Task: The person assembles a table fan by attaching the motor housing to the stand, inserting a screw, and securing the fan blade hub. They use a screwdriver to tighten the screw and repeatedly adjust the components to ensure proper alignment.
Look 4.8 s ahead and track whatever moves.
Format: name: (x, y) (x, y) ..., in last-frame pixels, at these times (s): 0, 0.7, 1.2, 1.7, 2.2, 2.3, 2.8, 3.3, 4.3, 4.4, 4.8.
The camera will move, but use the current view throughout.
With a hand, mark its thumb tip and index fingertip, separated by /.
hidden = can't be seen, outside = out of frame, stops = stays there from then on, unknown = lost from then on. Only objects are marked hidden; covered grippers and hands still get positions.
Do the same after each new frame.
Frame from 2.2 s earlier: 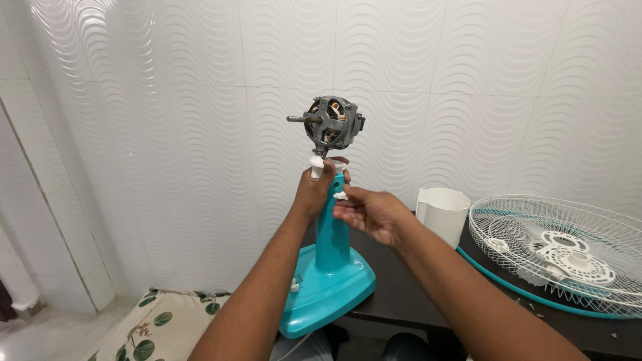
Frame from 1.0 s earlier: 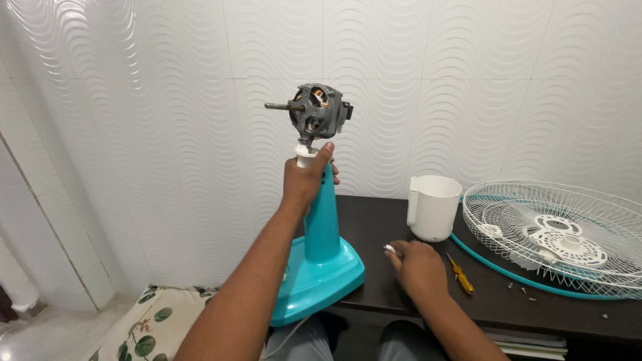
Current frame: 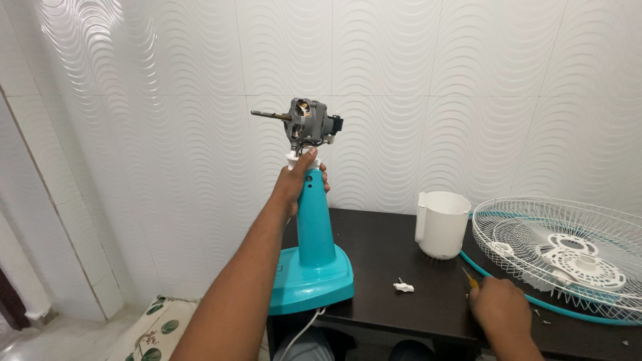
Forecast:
teal table fan stand with exposed motor: (314, 220) (316, 221) (315, 221) (315, 224) (308, 227) stops
yellow screwdriver: (472, 284) (316, 196) (312, 193) (308, 197) (305, 201) (305, 202) (309, 199) (310, 199) hidden hidden hidden
left hand: (314, 150)/(322, 169) (317, 152)/(325, 169) (318, 154)/(324, 170) (319, 155)/(326, 171) (319, 156)/(326, 173) (320, 157)/(327, 173) (323, 161)/(327, 174) (321, 163)/(326, 175) stops
right hand: (473, 288)/(486, 292) (326, 203)/(329, 193) (325, 199)/(334, 200) (321, 191)/(335, 197) (311, 212)/(322, 206) (312, 217)/(323, 201) (319, 236)/(324, 204) stops

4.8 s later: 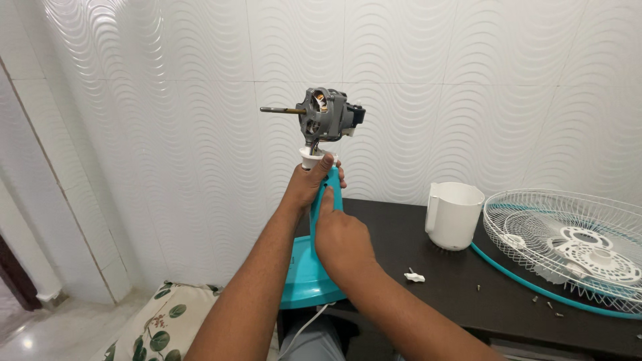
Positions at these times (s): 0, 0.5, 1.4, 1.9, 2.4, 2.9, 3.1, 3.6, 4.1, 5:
teal table fan stand with exposed motor: (314, 219) (315, 218) (325, 205) (326, 207) (329, 211) (330, 213) stops
white wing knob screw: (414, 277) (414, 277) (414, 277) (389, 265) (334, 182) (328, 179) (328, 179) (327, 181) stops
left hand: (329, 154)/(337, 167) (329, 153)/(337, 167) (322, 140)/(332, 157) (324, 140)/(334, 157) (328, 146)/(338, 163) (331, 149)/(339, 163) (331, 149)/(339, 163) (329, 148)/(340, 162) (312, 146)/(339, 160) (313, 152)/(337, 164)
right hand: (328, 225)/(334, 189) (328, 223)/(333, 188) (421, 274)/(428, 269) (391, 267)/(392, 261) (338, 185)/(336, 180) (332, 179)/(335, 177) (331, 182)/(329, 168) (333, 183)/(329, 198) (330, 189)/(338, 173) (327, 185)/(339, 185)

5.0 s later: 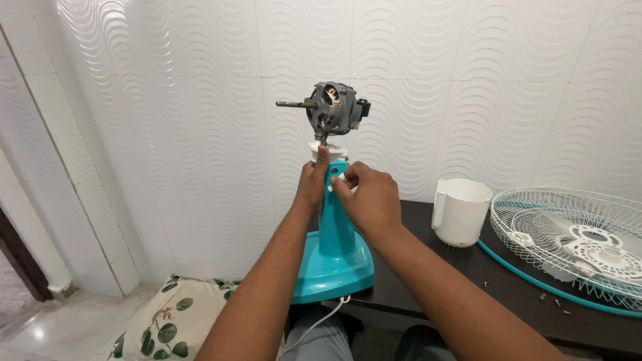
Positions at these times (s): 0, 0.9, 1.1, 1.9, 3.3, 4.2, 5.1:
left hand: (320, 148)/(344, 159) (328, 179)/(337, 186) (327, 183)/(330, 174) (321, 174)/(330, 168) (304, 178)/(332, 196) (333, 189)/(334, 198) (330, 190)/(334, 202)
right hand: (334, 181)/(346, 182) (343, 193)/(335, 167) (339, 191)/(335, 171) (334, 193)/(341, 175) (336, 182)/(354, 184) (327, 182)/(346, 185) (343, 168)/(337, 193)

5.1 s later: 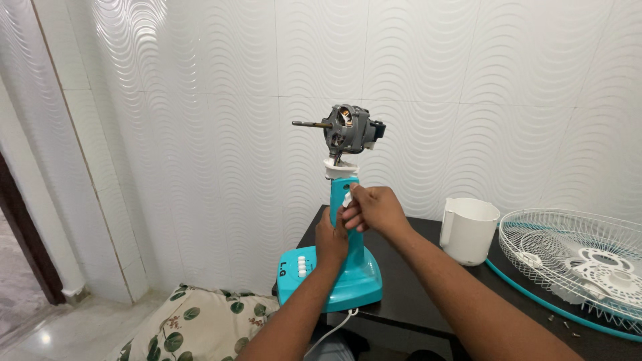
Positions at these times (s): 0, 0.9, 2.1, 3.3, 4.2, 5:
teal table fan stand with exposed motor: (354, 235) (358, 232) (361, 223) (374, 215) stops
white wing knob screw: (348, 200) (352, 191) (408, 187) stops
left hand: (341, 205)/(345, 217) (357, 195)/(346, 209) (375, 162)/(360, 161) (403, 153)/(383, 132) (407, 149)/(394, 151) (407, 153)/(394, 152)
right hand: (355, 185)/(349, 209) (339, 257)/(358, 232) (324, 250)/(379, 217) (355, 256)/(380, 216) (361, 256)/(380, 220) (393, 183)/(394, 202)

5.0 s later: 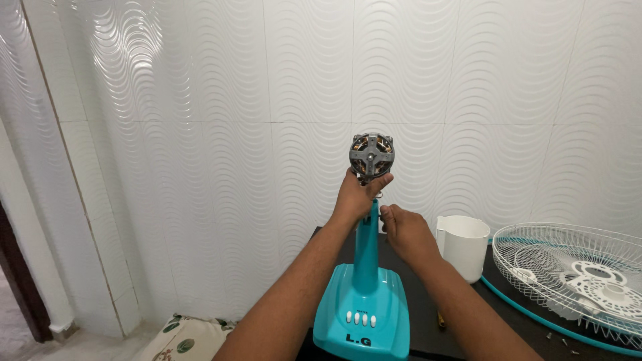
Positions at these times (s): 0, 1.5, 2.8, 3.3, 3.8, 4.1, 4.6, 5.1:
left hand: (394, 177)/(383, 175) (391, 176)/(382, 176) (388, 192)/(375, 178) (387, 191)/(376, 180) (389, 191)/(377, 180) (390, 191)/(377, 181) (388, 191)/(373, 175) (398, 187)/(371, 179)
right hand: (382, 206)/(385, 224) (378, 222)/(386, 217) (385, 216)/(388, 218) (389, 205)/(390, 229) (389, 206)/(391, 230) (423, 155)/(411, 163) (376, 142)/(384, 130) (424, 194)/(423, 189)

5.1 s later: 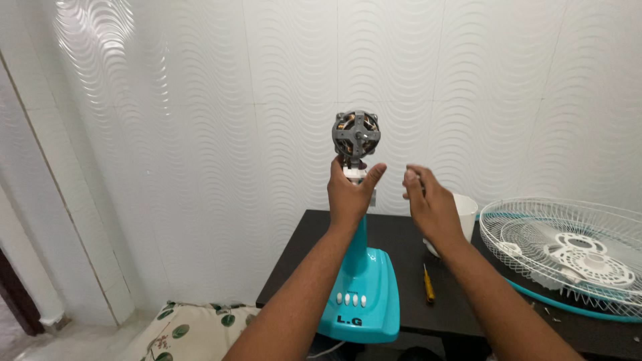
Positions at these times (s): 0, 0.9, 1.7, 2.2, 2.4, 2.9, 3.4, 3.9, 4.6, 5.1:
teal table fan stand with exposed motor: (358, 231) (359, 243) (308, 226) (252, 259) (260, 262) (276, 283) (274, 276) (271, 273) (274, 275) (273, 283)
white slotted round motor cover: (593, 266) (593, 266) (593, 266) (593, 266) (593, 266) (593, 266) (593, 266) (584, 266) (428, 236) (395, 235)
left hand: (384, 168)/(356, 161) (364, 170)/(351, 163) (340, 170)/(336, 165) (338, 221)/(331, 206) (338, 243)/(337, 226) (353, 275)/(355, 257) (353, 275)/(355, 256) (352, 280)/(365, 259) (355, 282)/(364, 285) (356, 284)/(360, 288)
right hand: (409, 174)/(409, 169) (425, 295)/(424, 289) (434, 296)/(426, 291) (441, 298)/(436, 291) (446, 298)/(440, 290) (442, 296)/(441, 290) (509, 265)/(514, 263) (587, 271)/(605, 261) (434, 246)/(435, 230) (400, 247)/(397, 224)

